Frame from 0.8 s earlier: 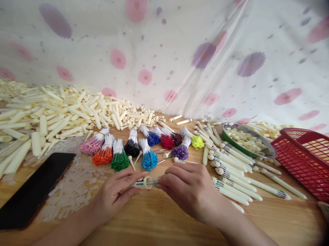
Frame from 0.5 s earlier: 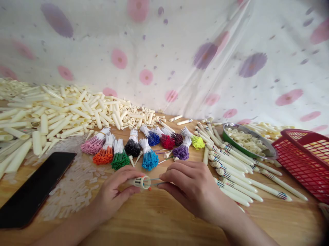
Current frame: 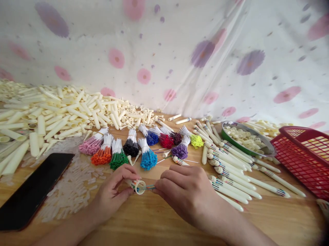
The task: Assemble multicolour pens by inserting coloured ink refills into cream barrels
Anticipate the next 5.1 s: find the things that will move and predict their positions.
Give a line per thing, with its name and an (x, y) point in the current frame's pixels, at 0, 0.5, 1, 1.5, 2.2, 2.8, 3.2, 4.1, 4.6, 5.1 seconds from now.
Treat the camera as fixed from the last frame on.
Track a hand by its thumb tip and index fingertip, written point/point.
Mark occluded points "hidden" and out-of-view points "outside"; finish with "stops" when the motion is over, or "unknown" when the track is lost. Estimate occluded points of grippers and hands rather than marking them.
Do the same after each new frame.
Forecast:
cream pen barrel: (136, 185) (137, 186) (136, 185) (138, 180) (130, 175) (129, 169) (129, 169) (131, 172) (134, 170) (139, 174)
teal metal tweezers: (151, 187) (152, 187) (150, 189) (154, 180) (170, 165) (176, 174) stops
white ink refill with dark red end: hidden hidden hidden hidden hidden hidden hidden hidden (158, 161) (162, 169)
left hand: (134, 186)/(138, 181) (134, 185)/(137, 182) (135, 183)/(136, 181) (136, 183)/(142, 173) (134, 179)/(131, 173) (135, 174)/(130, 169) (133, 172)/(129, 168) (135, 176)/(131, 171) (130, 175)/(136, 165) (133, 179)/(141, 170)
right hand: (158, 186)/(165, 196) (161, 186)/(168, 199) (159, 187)/(164, 202) (159, 178)/(167, 190) (169, 165)/(173, 165) (159, 141)/(160, 142) (147, 137)/(148, 133) (156, 142)/(157, 146) (180, 156)/(180, 165) (177, 163)/(181, 174)

